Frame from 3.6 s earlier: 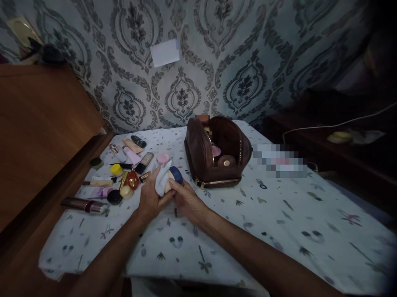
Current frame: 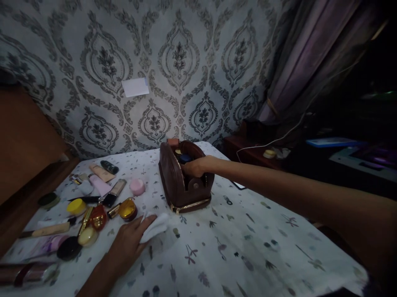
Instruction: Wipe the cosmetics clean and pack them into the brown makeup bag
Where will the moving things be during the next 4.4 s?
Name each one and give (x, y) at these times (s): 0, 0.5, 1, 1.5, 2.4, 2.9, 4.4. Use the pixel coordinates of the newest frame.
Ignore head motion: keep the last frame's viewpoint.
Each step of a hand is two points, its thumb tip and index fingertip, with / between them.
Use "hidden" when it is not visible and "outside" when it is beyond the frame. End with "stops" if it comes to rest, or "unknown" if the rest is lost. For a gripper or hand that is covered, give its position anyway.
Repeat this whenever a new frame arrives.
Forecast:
white wipe: (156, 227) (156, 233) (148, 232) (150, 237) (138, 217) (143, 219) (127, 245)
round pink jar: (137, 186) (137, 186) (133, 186) (136, 186) (140, 191) hidden (129, 226)
left hand: (148, 233)/(156, 218) (159, 234)/(154, 229) (153, 233)/(148, 235) (155, 238)/(150, 236) (138, 224)/(137, 214) (141, 226)/(141, 201) (129, 204)/(130, 209)

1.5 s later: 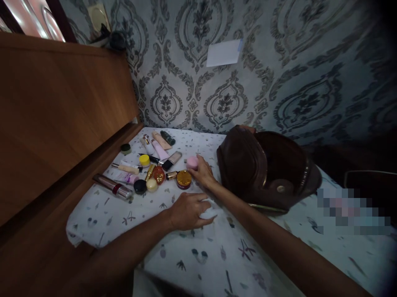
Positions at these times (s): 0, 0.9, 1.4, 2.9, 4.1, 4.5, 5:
white wipe: (208, 214) (206, 192) (213, 196) (189, 209) (208, 220) (219, 219) (191, 179)
round pink jar: (192, 163) (198, 169) hidden (195, 195) (284, 163) (327, 134) (307, 148)
left hand: (216, 217)/(207, 213) (207, 198)/(203, 189) (210, 201)/(213, 179) (196, 176)/(195, 181) (221, 216)/(214, 224) (223, 226)/(226, 229) (191, 183)/(196, 172)
right hand: (189, 169)/(196, 155) (194, 175)/(200, 161) (196, 196)/(192, 185) (197, 207)/(203, 183) (279, 177)/(291, 151) (333, 137)/(333, 128) (322, 142)/(298, 141)

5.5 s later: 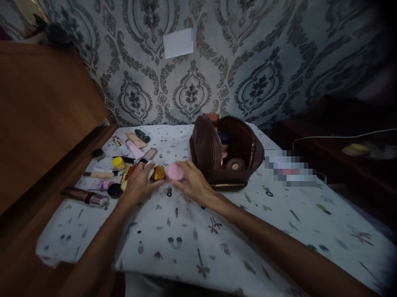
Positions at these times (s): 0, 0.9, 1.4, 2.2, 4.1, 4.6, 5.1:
white wipe: (151, 174) (161, 178) (155, 179) (201, 194) (231, 202) stops
maroon jar with gold lid: (159, 174) (168, 178) (164, 178) (238, 122) hidden hidden hidden
left hand: (162, 178)/(155, 165) (168, 188)/(167, 166) (172, 189)/(166, 165) (204, 196)/(208, 177) (231, 202)/(232, 177) stops
right hand: (172, 180)/(172, 166) (164, 186)/(165, 173) (165, 188)/(168, 169) (237, 128)/(244, 112) (221, 163)/(212, 156) unknown

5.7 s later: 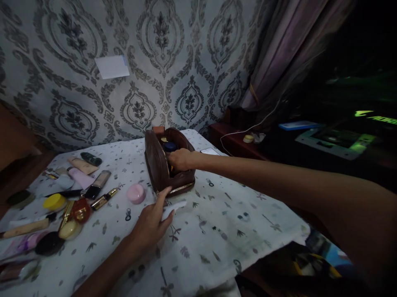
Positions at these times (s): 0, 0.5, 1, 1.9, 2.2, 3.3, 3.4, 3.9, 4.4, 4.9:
white wipe: (174, 208) (159, 206) (120, 182) (121, 211) (119, 209) (142, 209) (143, 210) (145, 208) (144, 209) (138, 216)
round pink jar: (136, 193) (136, 193) (136, 193) (131, 194) (128, 196) hidden hidden hidden (176, 158) (175, 159)
left hand: (172, 210)/(171, 186) (159, 210)/(163, 197) (120, 185)/(124, 178) (122, 181)/(131, 186) (116, 181)/(127, 195) (140, 193)/(136, 214) (140, 194)/(137, 213) (142, 194)/(136, 214) (140, 193)/(136, 212) (140, 194)/(135, 211)
right hand: (174, 172)/(170, 162) (171, 167)/(168, 168) (157, 168)/(158, 170) (127, 203)/(124, 180) (128, 200)/(118, 178) (176, 156)/(172, 152) (176, 155)/(172, 153) (176, 154)/(173, 154) (177, 153)/(173, 153) (155, 161)/(166, 169)

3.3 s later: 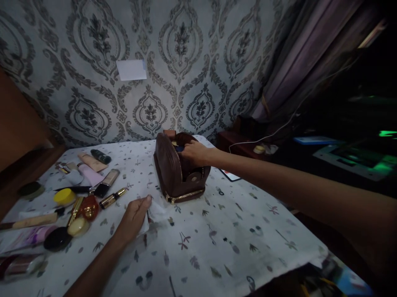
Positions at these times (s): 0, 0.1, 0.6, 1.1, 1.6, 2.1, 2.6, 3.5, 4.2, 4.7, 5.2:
white wipe: (154, 213) (155, 213) (157, 212) (157, 213) (150, 219) (150, 217) hidden hidden (117, 207) (119, 209) (122, 211)
foundation bottle with black cap: (107, 183) (107, 183) (107, 183) (107, 183) (107, 183) (107, 183) (105, 184) (105, 184) (129, 194) (134, 195) (136, 197)
left hand: (153, 196)/(148, 217) (154, 197)/(148, 217) (156, 197)/(148, 217) (154, 196)/(147, 215) (153, 197)/(146, 213) (147, 205)/(150, 202) (144, 209)/(145, 205) (133, 197)/(136, 197) (122, 188)/(127, 184) unknown
right hand: (188, 161)/(183, 157) (188, 160)/(183, 157) (188, 159)/(185, 159) (190, 158)/(185, 158) (176, 165)/(185, 174) (133, 187)/(134, 191) (110, 184)/(99, 185) (107, 189)/(102, 180) (126, 201)/(125, 191) (131, 201)/(130, 189) (131, 205)/(133, 186)

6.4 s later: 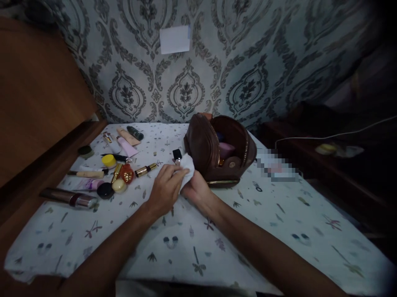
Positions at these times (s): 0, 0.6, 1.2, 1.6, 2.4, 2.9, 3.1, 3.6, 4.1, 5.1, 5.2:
white wipe: (187, 168) (179, 172) (171, 175) (173, 173) (177, 177) (238, 177) (238, 189) (235, 192) (235, 193) (233, 190) (233, 190)
foundation bottle with black cap: (179, 160) (175, 162) (181, 174) (180, 167) (215, 160) (258, 121) (247, 141) (241, 150) (238, 161) (240, 155) (240, 155)
left hand: (180, 176)/(190, 169) (177, 173)/(180, 168) (172, 170)/(171, 172) (172, 166)/(174, 166) (181, 167)/(178, 176) (239, 183)/(240, 161) (230, 193)/(245, 174) (226, 197)/(238, 175) (226, 197)/(238, 176) (224, 194)/(236, 167) (224, 194)/(235, 164)
right hand: (180, 159)/(177, 160) (178, 159)/(175, 163) (178, 158)/(175, 166) (183, 158)/(177, 156) (216, 157)/(213, 137) (261, 115)/(262, 101) (244, 146)/(238, 130) (239, 158)/(230, 148) (238, 163)/(225, 155) (244, 145)/(233, 146) (247, 135)/(237, 136)

